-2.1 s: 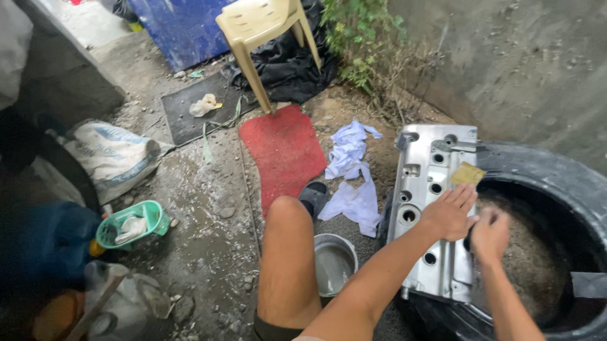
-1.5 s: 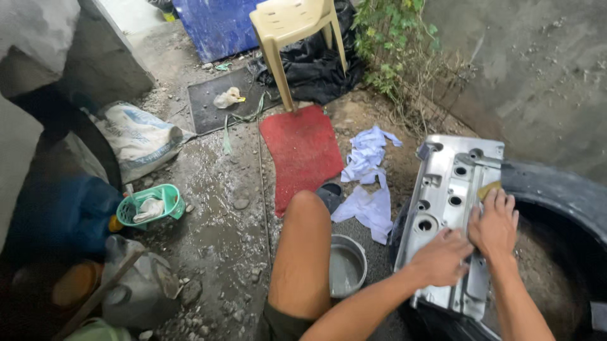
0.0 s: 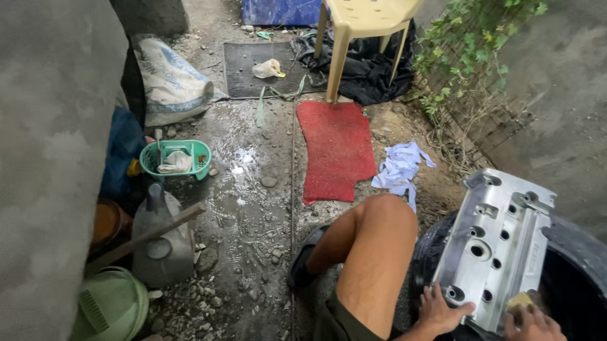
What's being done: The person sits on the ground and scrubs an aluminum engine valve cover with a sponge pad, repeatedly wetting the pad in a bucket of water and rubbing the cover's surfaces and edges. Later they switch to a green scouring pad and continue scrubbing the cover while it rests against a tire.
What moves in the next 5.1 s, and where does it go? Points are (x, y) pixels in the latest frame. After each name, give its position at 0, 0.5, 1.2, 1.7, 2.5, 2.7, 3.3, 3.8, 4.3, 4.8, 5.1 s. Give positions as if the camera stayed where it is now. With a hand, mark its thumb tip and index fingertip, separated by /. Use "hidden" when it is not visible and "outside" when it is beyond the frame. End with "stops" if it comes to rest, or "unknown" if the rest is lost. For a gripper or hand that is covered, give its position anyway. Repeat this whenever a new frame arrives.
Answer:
aluminum Honda valve cover: (498, 248) (497, 247) (496, 247) (496, 246) (492, 243) (486, 244) (477, 241) (467, 235) (451, 229) (460, 235) (469, 240)
left hand: (476, 307)/(432, 280) (480, 307)/(433, 280) (479, 307)/(433, 282) (474, 308)/(432, 282) (486, 270)/(465, 232) (476, 271)/(462, 235) (460, 260)/(448, 222) (451, 244)/(440, 208) (451, 244)/(444, 211) (454, 249)/(441, 213) (463, 254)/(450, 216)
right hand: (508, 313)/(521, 301) (504, 303)/(535, 289) (507, 303)/(532, 292) (498, 304)/(527, 288) (484, 305)/(524, 303) (481, 301)/(518, 304) (480, 308)/(482, 325) (475, 295)/(475, 302) (508, 299)/(490, 306) (482, 285)/(482, 299) (487, 291)/(488, 303)

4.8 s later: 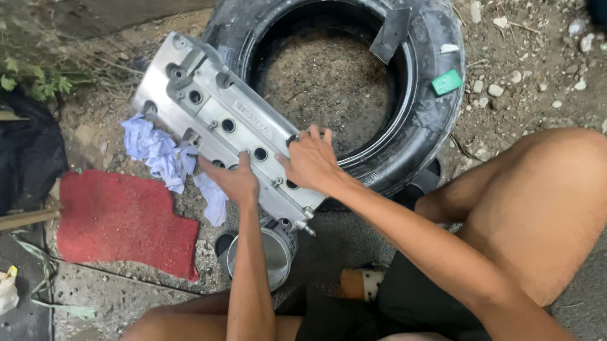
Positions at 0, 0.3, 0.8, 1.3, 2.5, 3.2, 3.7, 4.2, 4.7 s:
aluminum Honda valve cover: (232, 130) (236, 129) (238, 128) (239, 130) (247, 135) (250, 140) (248, 136) (247, 134) (236, 135)
yellow-backed sandpaper piece: hidden hidden hidden hidden hidden hidden hidden (305, 138) (274, 136)
left hand: (245, 154)/(198, 157) (250, 150)/(201, 152) (252, 147)/(201, 151) (253, 148)/(204, 152) (255, 147)/(204, 152) (256, 147)/(205, 151) (254, 149)/(204, 154) (251, 146)/(202, 153) (270, 143)/(270, 126)
right hand: (280, 158)/(297, 154) (287, 155)/(301, 151) (292, 153)/(309, 146) (294, 154)/(316, 146) (300, 160)/(319, 147) (298, 156)/(318, 144) (294, 157)/(315, 144) (294, 144)/(311, 139) (264, 122)/(260, 116)

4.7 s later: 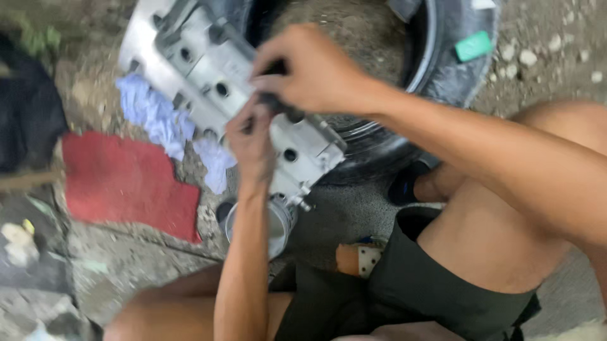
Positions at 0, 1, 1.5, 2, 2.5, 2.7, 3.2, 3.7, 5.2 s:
yellow-backed sandpaper piece: (270, 101) (283, 117) (283, 118) (277, 125) (272, 123) (275, 122) (269, 121) (268, 120) (281, 10)
left hand: (266, 109)/(268, 89) (278, 127)/(282, 101) (277, 124)/(283, 114) (273, 124)/(276, 119) (273, 121)/(273, 116) (276, 119)/(279, 108) (271, 122)/(278, 110) (272, 118)/(276, 105) (268, 111)/(207, 99)
right hand: (258, 84)/(253, 77) (266, 2)/outside (270, 11)/outside (276, 16)/(273, 1) (284, 28)/(279, 0) (288, 31)/(284, 3) (283, 36)/(278, 3) (284, 42)/(279, 9) (284, 16)/(274, 0)

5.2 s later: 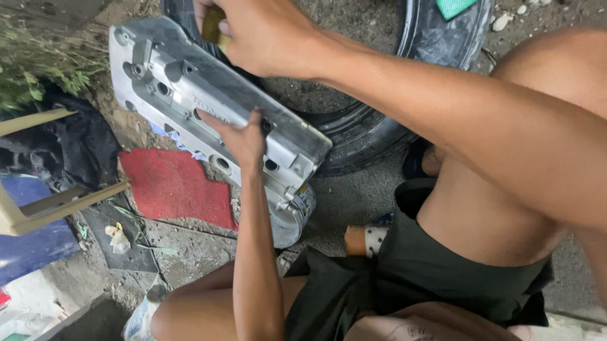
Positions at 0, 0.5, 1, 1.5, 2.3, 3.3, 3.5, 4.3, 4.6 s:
aluminum Honda valve cover: (216, 116) (224, 132) (234, 130) (244, 139) (244, 141) (248, 143) (248, 139) (254, 142) (254, 142)
yellow-backed sandpaper piece: (214, 26) (230, 82) (306, 135) (316, 141) (315, 132) (312, 129) (323, 127) (338, 148) (334, 146)
left hand: (257, 110)/(199, 112) (253, 152)/(208, 149) (257, 138)/(213, 148) (258, 136)/(214, 148) (258, 135)/(214, 147) (259, 135)/(216, 147) stops
right hand: (221, 30)/(204, 19) (229, 98)/(233, 84) (289, 139)/(295, 129) (296, 138)/(303, 134) (305, 134)/(313, 131) (302, 132)/(311, 129) (311, 123)/(317, 119) (325, 148)/(332, 146) (325, 147)/(333, 145)

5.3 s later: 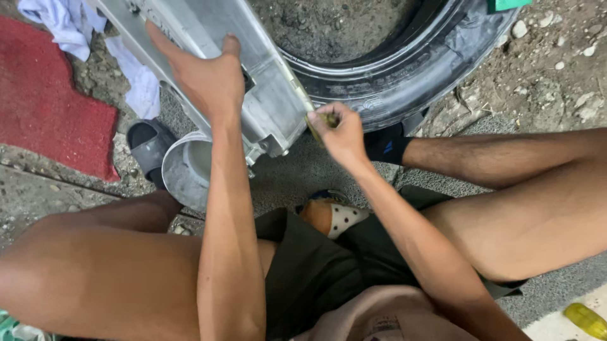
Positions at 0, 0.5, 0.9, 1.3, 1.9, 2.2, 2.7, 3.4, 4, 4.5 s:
aluminum Honda valve cover: (213, 45) (210, 46) (209, 48) (222, 59) (219, 56) (218, 53) (210, 44) (181, 7) (196, 41) (170, 13)
yellow-backed sandpaper piece: (322, 126) (305, 149) (288, 166) (292, 164) (292, 161) (298, 157) (313, 122) (330, 83) (176, 134) (201, 133)
left hand: (229, 37)/(144, 21) (228, 39)/(140, 23) (226, 38)/(139, 23) (225, 41)/(140, 27) (228, 39)/(142, 23) (228, 37)/(143, 22) (223, 34)/(143, 21) (217, 35)/(140, 14) (173, 143)/(173, 127) (240, 161)/(239, 146)
right hand: (311, 115)/(315, 118) (296, 125)/(303, 135) (285, 137)/(298, 144) (289, 134)/(299, 142) (285, 136)/(301, 141) (289, 135)/(300, 141) (316, 113)/(317, 106) (341, 79)/(343, 66) (251, 25)/outside (302, 21)/(297, 10)

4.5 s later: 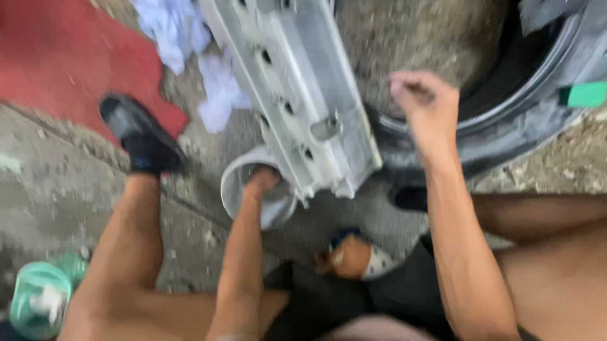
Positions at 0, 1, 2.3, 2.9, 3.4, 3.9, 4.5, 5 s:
yellow-backed sandpaper piece: (278, 161) (329, 170) (361, 97) (368, 93) (360, 111) (359, 114) (373, 102) (367, 112)
green scouring block: (587, 94) (587, 94) (369, 125) (376, 127) (389, 125) (375, 129) (371, 124) (372, 132)
left hand: (283, 185)/(284, 171) (325, 167)/(327, 158) (350, 135)/(355, 98) (361, 141)/(360, 101) (350, 131)/(356, 102) (344, 134)/(355, 107) (361, 147)/(356, 114) (371, 156)/(356, 116)

